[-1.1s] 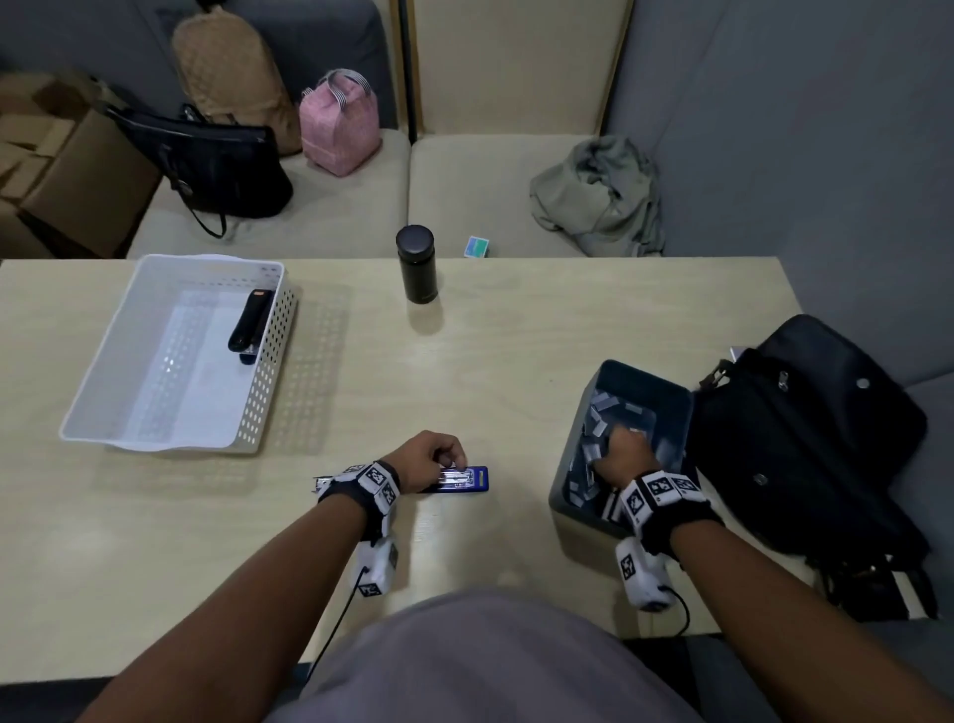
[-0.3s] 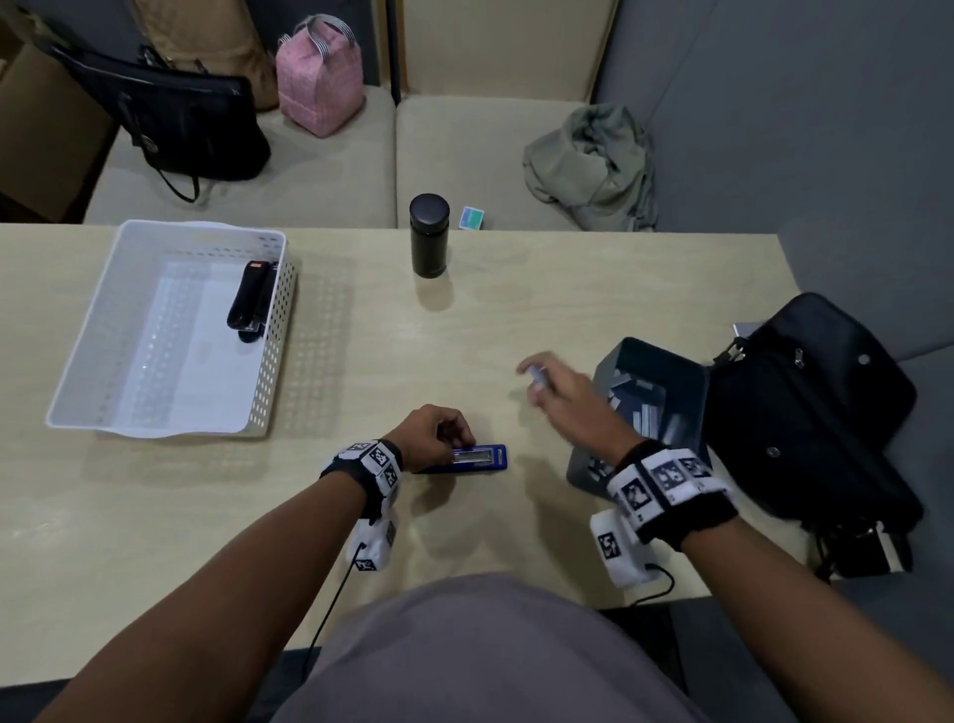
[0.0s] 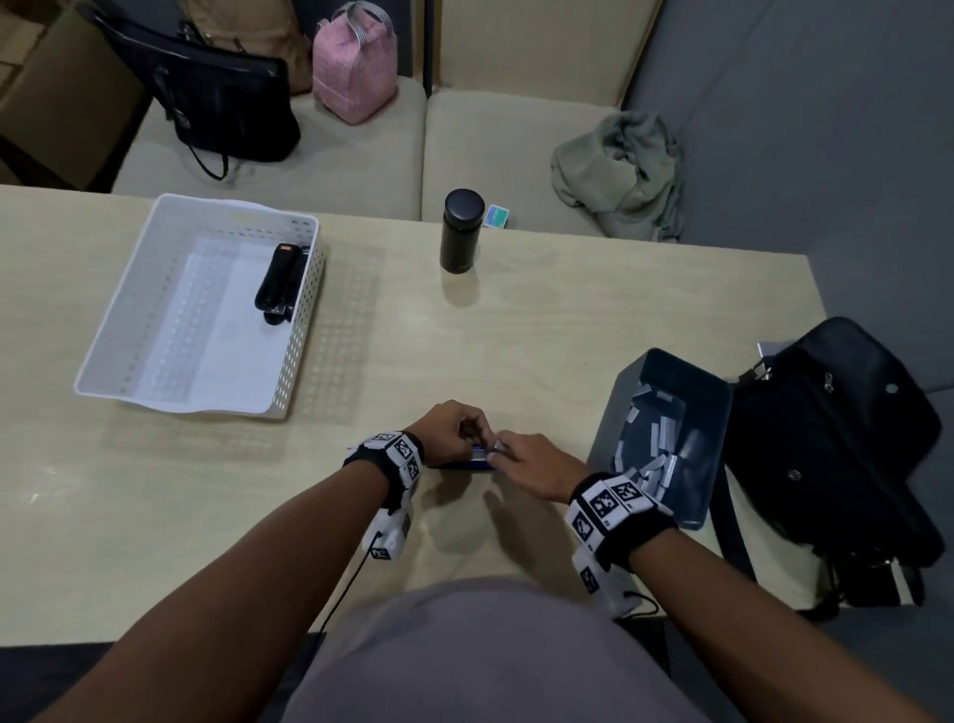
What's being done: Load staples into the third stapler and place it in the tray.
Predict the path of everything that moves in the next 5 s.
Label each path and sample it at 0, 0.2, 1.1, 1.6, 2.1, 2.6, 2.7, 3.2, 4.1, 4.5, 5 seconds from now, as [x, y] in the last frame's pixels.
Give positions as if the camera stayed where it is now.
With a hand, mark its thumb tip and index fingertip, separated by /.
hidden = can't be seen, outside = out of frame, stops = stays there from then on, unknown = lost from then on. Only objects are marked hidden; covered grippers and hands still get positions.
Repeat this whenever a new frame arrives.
left hand: [467, 454]/[489, 448] [467, 454]/[485, 444] [458, 445]/[450, 434] [455, 445]/[455, 429] [454, 441]/[458, 435] [447, 447]/[454, 451] [447, 447]/[454, 450] [452, 446]/[454, 451] [448, 446]/[452, 452] [452, 453]/[447, 448] [397, 447]/[399, 436]
right hand: [491, 453]/[497, 462] [490, 447]/[493, 458] [486, 457]/[476, 452] [485, 452]/[476, 453] [480, 451]/[473, 438] [487, 475]/[480, 459] [482, 472]/[476, 453] [483, 463]/[476, 456] [482, 465]/[475, 455] [493, 462]/[490, 441] [494, 463]/[487, 436]

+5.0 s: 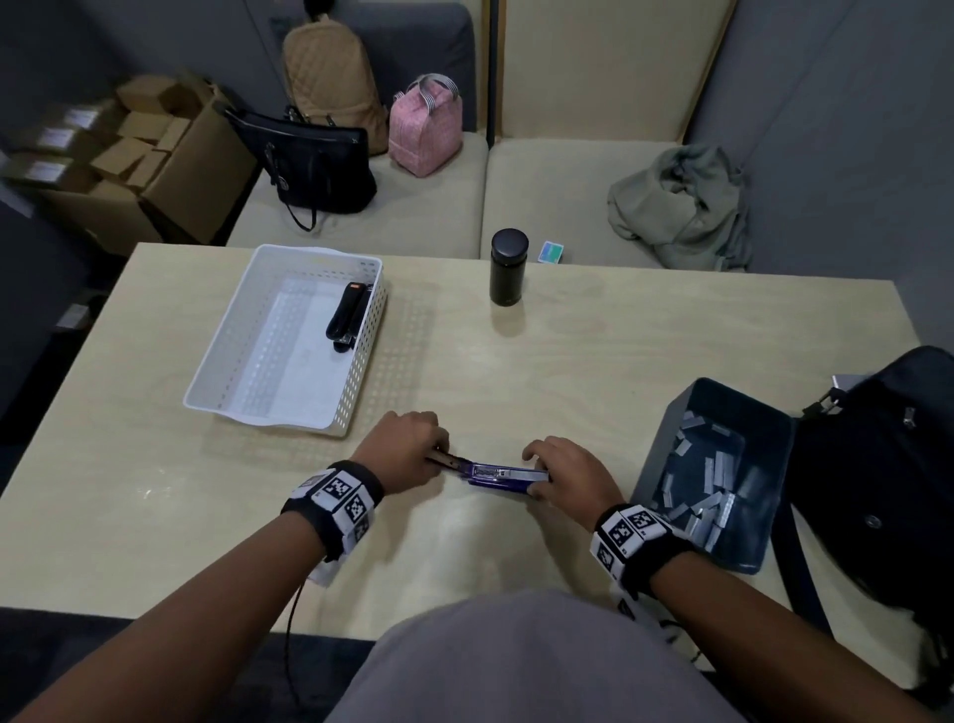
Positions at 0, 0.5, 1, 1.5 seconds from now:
blue stapler: [495, 476] [524, 478] [464, 436] [310, 318]
left hand: [440, 464]/[443, 454] [484, 473]/[493, 458] [445, 405]/[439, 361] [293, 302]/[312, 320]
right hand: [534, 486]/[527, 459] [561, 447]/[549, 436] [459, 404]/[459, 428] [340, 301]/[350, 309]

